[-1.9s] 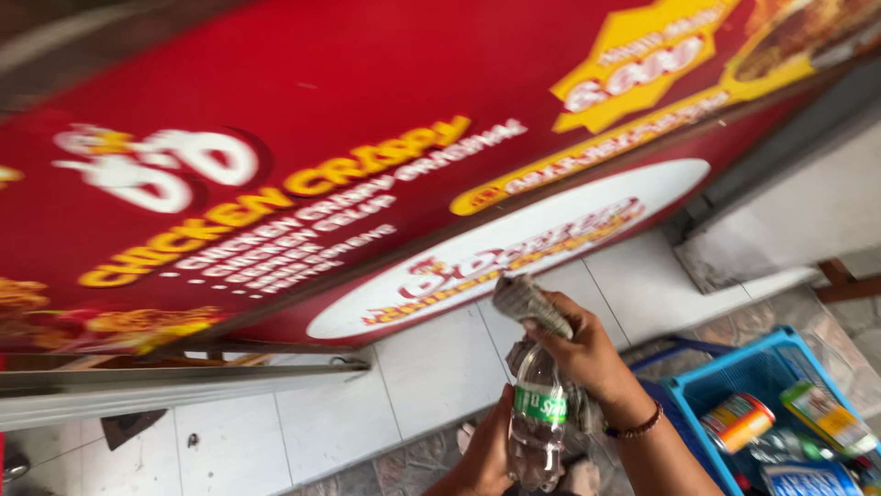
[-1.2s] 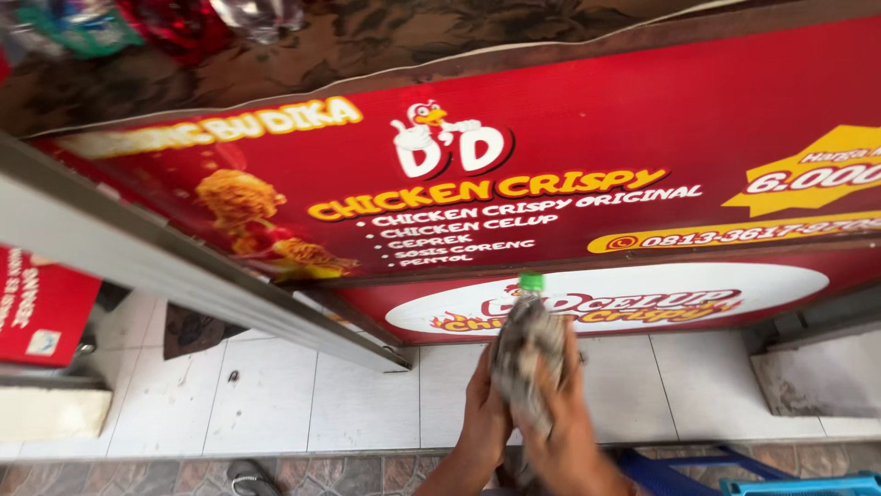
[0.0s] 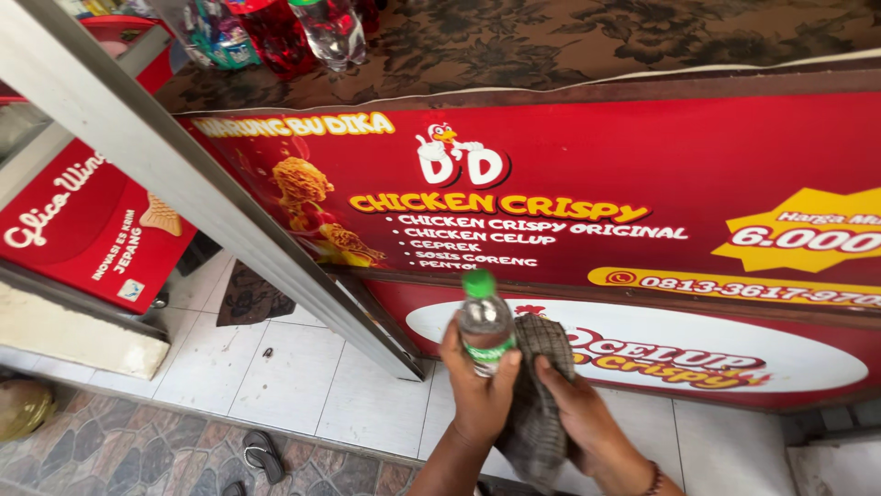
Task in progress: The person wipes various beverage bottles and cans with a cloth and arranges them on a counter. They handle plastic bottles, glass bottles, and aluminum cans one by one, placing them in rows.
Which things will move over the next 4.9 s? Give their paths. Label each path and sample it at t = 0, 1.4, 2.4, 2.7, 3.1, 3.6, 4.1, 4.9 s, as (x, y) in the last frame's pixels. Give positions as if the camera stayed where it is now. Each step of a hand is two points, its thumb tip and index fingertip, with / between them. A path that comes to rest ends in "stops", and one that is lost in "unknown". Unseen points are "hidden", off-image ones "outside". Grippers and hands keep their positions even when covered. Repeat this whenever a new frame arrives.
Sprite bottle: (486, 333) (445, 348) outside outside outside outside outside outside
checked grey cloth: (537, 393) (422, 302) (425, 320) (423, 316) (425, 317) (425, 320) (423, 325) (418, 336)
left hand: (514, 351)/(457, 312) (424, 306)/(431, 306) (388, 305)/(400, 307) (389, 307)/(400, 301) (391, 307)/(403, 301) (389, 310)/(399, 303) (386, 318)/(396, 307) (369, 328)/(391, 310)
right hand: (543, 359)/(518, 367) (444, 400)/(442, 304) outside outside (431, 16)/outside (426, 13)/outside (424, 18)/outside outside

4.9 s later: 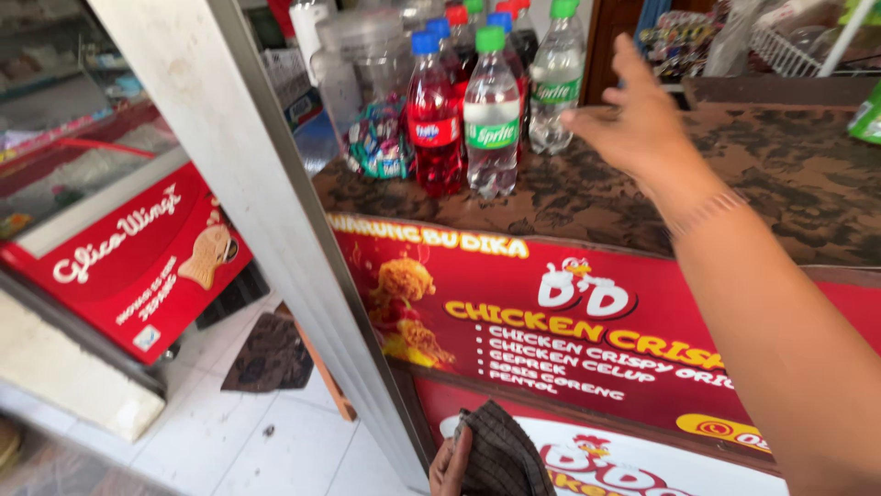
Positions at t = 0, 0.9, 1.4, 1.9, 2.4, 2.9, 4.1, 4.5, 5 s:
checked grey cloth: (501, 452) outside outside outside outside outside outside outside outside
left hand: (450, 439)/(469, 418) outside outside outside outside outside outside outside outside
right hand: (563, 119)/(623, 33) outside outside outside outside outside outside outside outside

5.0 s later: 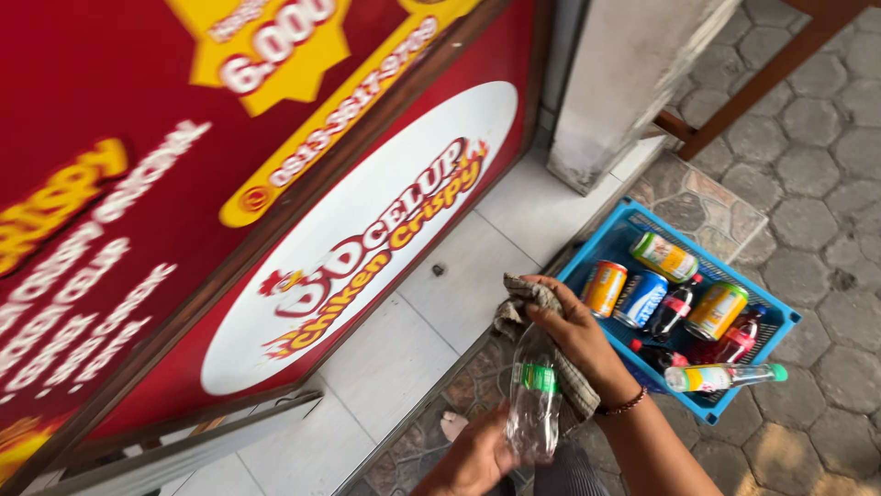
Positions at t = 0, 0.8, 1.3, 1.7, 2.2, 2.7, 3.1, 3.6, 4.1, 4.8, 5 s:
checked grey cloth: (537, 320) (391, 356) (311, 442) outside outside outside outside outside outside outside outside
Sprite bottle: (534, 393) (405, 432) (233, 404) (62, 471) outside hidden hidden hidden hidden hidden outside
left hand: (506, 400)/(544, 401) (383, 424)/(429, 417) (253, 434)/(267, 381) (128, 487)/(89, 431) outside unknown
right hand: (532, 313)/(525, 287) (378, 332)/(368, 304) (298, 437)/(311, 367) (253, 425)/(248, 381) outside unknown

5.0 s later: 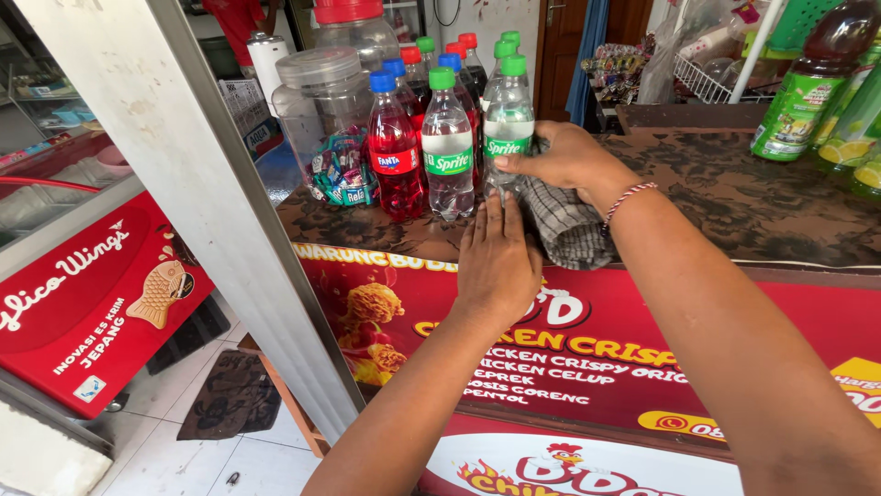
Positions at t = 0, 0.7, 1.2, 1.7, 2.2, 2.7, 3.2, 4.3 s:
checked grey cloth: (567, 223) (578, 233) outside outside outside outside outside outside
left hand: (528, 243)/(503, 193) (524, 233)/(503, 186) outside/(676, 458) outside outside outside outside outside
right hand: (498, 167)/(516, 143) (545, 192)/(561, 148) outside outside outside outside outside outside

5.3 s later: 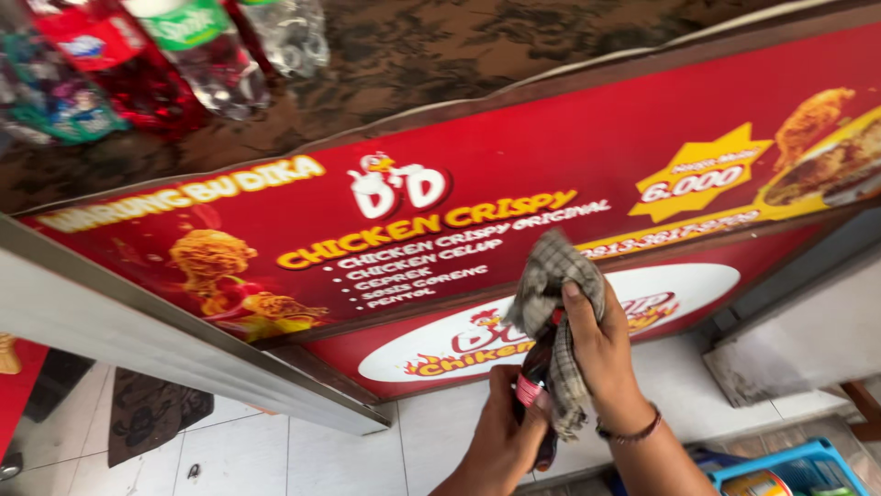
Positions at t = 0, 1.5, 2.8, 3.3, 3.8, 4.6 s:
checked grey cloth: (556, 303) (512, 319) (453, 329) (600, 28) stops
Coca-Cola bottle: (537, 389) (492, 372) (479, 388) (343, 289) (283, 15) (263, 13)
left hand: (539, 397)/(534, 378) (475, 393)/(470, 348) (482, 419)/(421, 362) (289, 320)/(289, 246) (235, 68)/outside (318, 173)/(245, 105)
right hand: (575, 292)/(568, 272) (534, 341)/(521, 309) (498, 356)/(486, 329) (586, 83)/outside (304, 145)/(292, 39) (280, 101)/(293, 29)

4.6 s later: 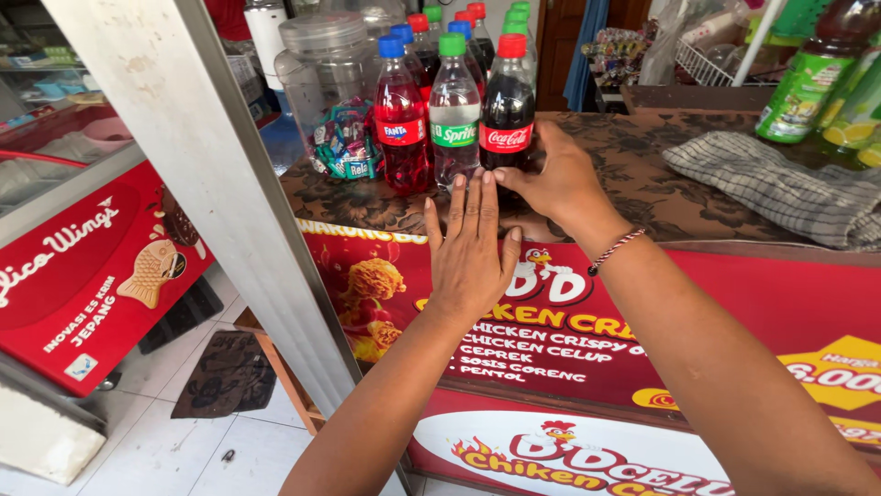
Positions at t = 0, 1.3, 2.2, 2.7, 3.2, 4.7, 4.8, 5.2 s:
checked grey cloth: (778, 186) (778, 186) (778, 186) (778, 186) (778, 186) (778, 186) (778, 186) (698, 126)
Coca-Cola bottle: (507, 118) (507, 111) (483, 120) stops
Coca-Cola bottle: hidden hidden hidden hidden outside outside outside (513, 420)
left hand: (516, 230)/(485, 174) (514, 222)/(497, 172) (509, 240)/(479, 182) (604, 407)/(574, 349) outside outside outside/(626, 491) (477, 414)/(519, 391)
right hand: (501, 175)/(523, 130) (512, 182)/(529, 122) (507, 191)/(558, 108) (644, 429)/(692, 391) outside unknown

